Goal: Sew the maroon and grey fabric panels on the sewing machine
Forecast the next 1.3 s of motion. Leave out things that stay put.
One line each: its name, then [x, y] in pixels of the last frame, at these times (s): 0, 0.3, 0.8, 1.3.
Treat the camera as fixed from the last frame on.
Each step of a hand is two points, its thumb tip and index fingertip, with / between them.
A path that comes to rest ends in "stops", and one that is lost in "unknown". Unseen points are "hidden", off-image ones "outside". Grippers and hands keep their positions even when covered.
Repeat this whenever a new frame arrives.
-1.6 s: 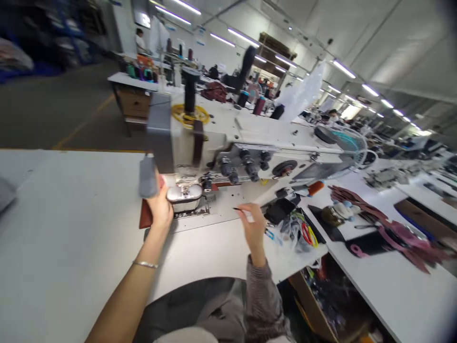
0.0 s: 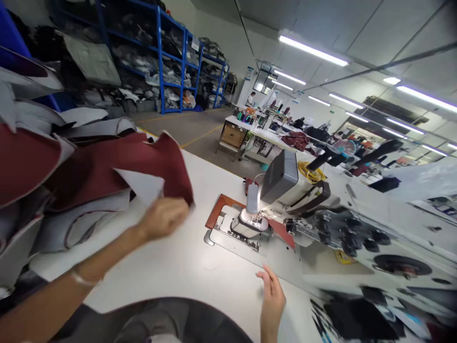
maroon and grey fabric panel: [132, 171] [186, 237] [166, 242] [208, 302]
left hand: [181, 213]/[177, 218] [160, 279]/[149, 288] [144, 304]/[147, 279] [222, 240]/[231, 237]
right hand: [267, 273]/[266, 267] [243, 264]/[239, 256] [203, 248]/[216, 234] [239, 254]/[229, 244]

